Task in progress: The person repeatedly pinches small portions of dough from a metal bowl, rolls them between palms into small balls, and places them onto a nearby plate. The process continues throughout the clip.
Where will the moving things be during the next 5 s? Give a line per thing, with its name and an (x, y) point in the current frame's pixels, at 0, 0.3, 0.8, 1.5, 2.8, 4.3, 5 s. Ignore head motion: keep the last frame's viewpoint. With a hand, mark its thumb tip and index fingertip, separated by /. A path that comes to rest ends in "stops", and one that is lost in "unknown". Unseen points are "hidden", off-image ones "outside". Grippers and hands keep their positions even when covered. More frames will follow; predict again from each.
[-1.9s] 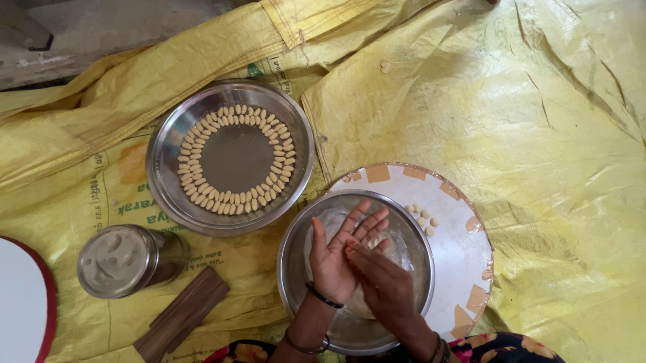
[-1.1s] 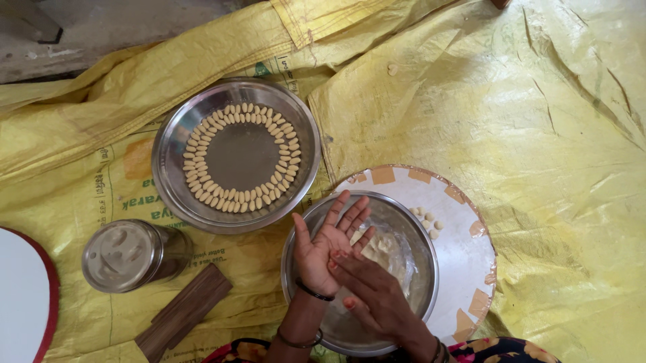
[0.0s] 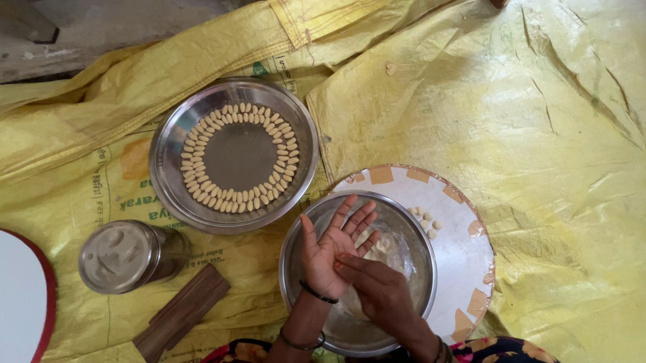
small dough ball: hidden hidden (340, 253) (341, 253) (442, 226) stops
left hand: (300, 218)/(355, 199) (302, 217)/(358, 199) (291, 217)/(347, 194) (291, 216)/(348, 193) (371, 235)/(374, 216) (370, 275)/(368, 233) (374, 275)/(371, 233)
right hand: (354, 277)/(338, 265) (347, 284)/(341, 268) (347, 281)/(341, 248) (344, 286)/(346, 248) (442, 228)/(446, 219) (379, 257)/(375, 246) (391, 263)/(375, 244)

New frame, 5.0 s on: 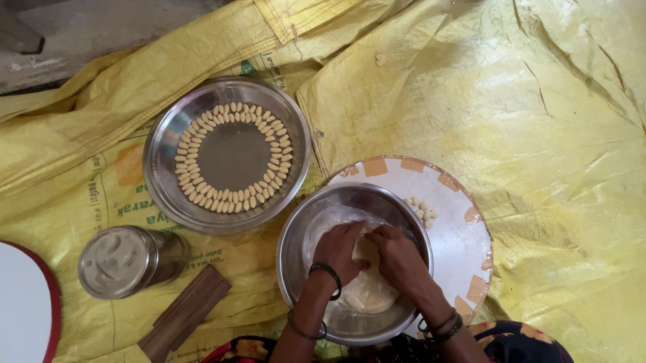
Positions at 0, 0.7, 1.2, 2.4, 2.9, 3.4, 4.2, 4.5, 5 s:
small dough ball: hidden hidden hidden (369, 237) (372, 240) (384, 236) (378, 228) (383, 238) (378, 233)
left hand: (368, 266)/(363, 224) (363, 253)/(364, 231) (371, 247)/(365, 237) (367, 238)/(367, 231) (365, 240)/(356, 233) (370, 240)/(362, 237) (353, 246)/(355, 244) (349, 249)/(356, 244) (345, 249)/(355, 242)
right hand: (384, 253)/(368, 235) (371, 246)/(367, 238) (377, 238)/(372, 229) (373, 247)/(371, 228) (371, 246)/(372, 234) (377, 236)/(379, 236) (393, 230)/(379, 220) (385, 238)/(382, 236) (387, 235)/(376, 224)

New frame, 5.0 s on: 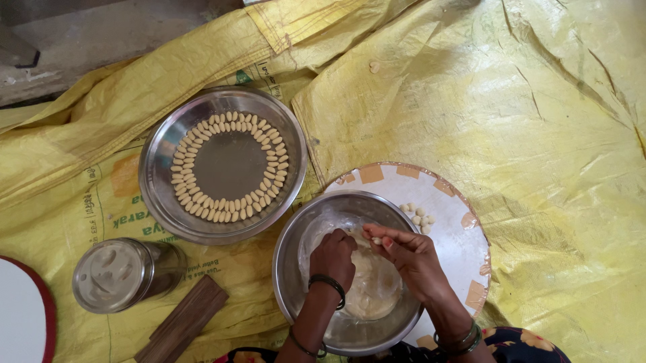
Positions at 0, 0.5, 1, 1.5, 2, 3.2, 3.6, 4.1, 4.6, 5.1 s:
small dough ball: (376, 240) (379, 250) (377, 243) (375, 244) (376, 248) (381, 258) (379, 249) (331, 252) (332, 255) (333, 258)
left hand: (344, 256)/(354, 249) (353, 252)/(354, 249) (354, 240)/(361, 238) (368, 243)/(367, 243) (365, 248)/(369, 253) (362, 250)/(357, 254) (369, 251)/(368, 245) (295, 223)/(342, 202) (293, 223)/(349, 201) (284, 222)/(340, 198)
right hand: (386, 242)/(374, 231) (378, 256)/(380, 249) (379, 252)/(375, 236) (374, 250)/(369, 238) (373, 254)/(376, 247) (383, 249)/(381, 251) (382, 248)/(378, 244) (339, 282)/(335, 251) (333, 300)/(329, 260) (339, 303)/(323, 275)

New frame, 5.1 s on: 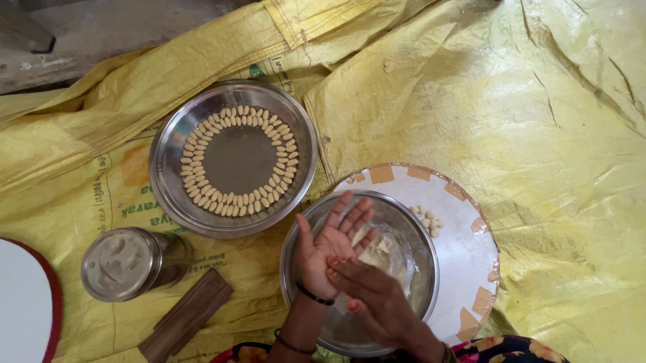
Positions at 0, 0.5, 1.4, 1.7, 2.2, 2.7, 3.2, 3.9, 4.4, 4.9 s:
small dough ball: (342, 255) (343, 258) (339, 263) (356, 259) (379, 253) (404, 244) (443, 222) (446, 214) stops
left hand: (295, 217)/(352, 195) (294, 219)/(348, 196) (298, 218)/(353, 198) (298, 218)/(351, 197) (348, 222)/(368, 209) (367, 233)/(376, 218) (370, 238)/(376, 221) (377, 256)/(378, 230) (369, 266)/(374, 228) (372, 267)/(375, 229)
right hand: (347, 301)/(332, 271) (350, 282)/(348, 248) (349, 287)/(338, 260) (351, 285)/(340, 268) (383, 260)/(376, 245) (408, 246)/(399, 238) (447, 226)/(449, 217) (404, 251)/(395, 239) (387, 260)/(381, 248) (379, 260)/(380, 246)

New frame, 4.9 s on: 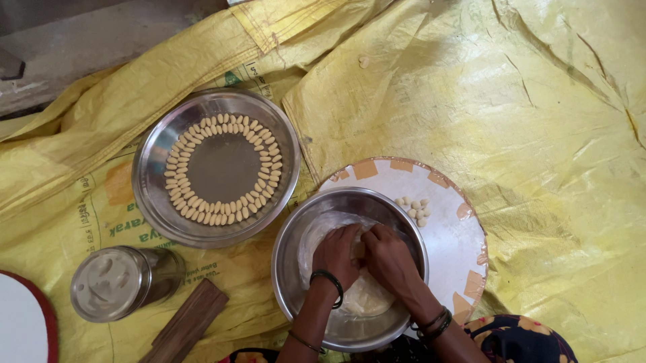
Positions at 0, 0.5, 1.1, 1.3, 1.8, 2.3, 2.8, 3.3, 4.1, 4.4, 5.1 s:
left hand: (357, 263)/(357, 225) (362, 263)/(359, 228) (358, 263)/(362, 231) (360, 260)/(364, 232) (365, 254)/(362, 236) (355, 233)/(362, 222) (368, 237)/(363, 226) (365, 238)/(364, 226) (285, 221)/(334, 197) (287, 222)/(341, 198) (270, 224)/(326, 193)
right hand: (363, 255)/(363, 241) (379, 250)/(369, 240) (371, 249)/(368, 238) (376, 252)/(368, 238) (372, 236)/(372, 232) (380, 238)/(375, 227) (376, 242)/(369, 228) (378, 241)/(367, 232) (334, 305)/(320, 268) (331, 300)/(321, 260) (326, 303)/(326, 247)

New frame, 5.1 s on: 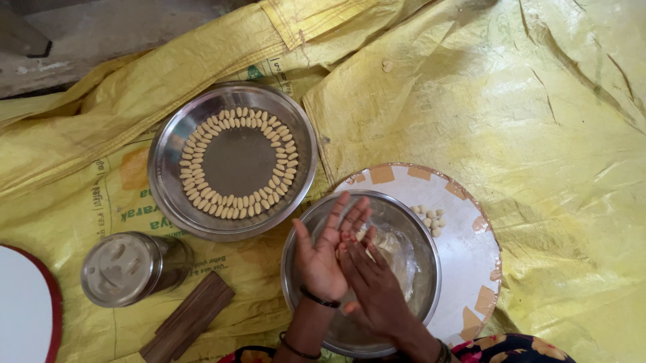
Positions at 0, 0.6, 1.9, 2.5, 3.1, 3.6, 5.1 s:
right hand: (343, 306)/(344, 249) (349, 307)/(331, 270) (344, 293)/(336, 259) (339, 290)/(343, 247) (349, 287)/(336, 261) (348, 291)/(352, 248) (351, 281)/(341, 255)

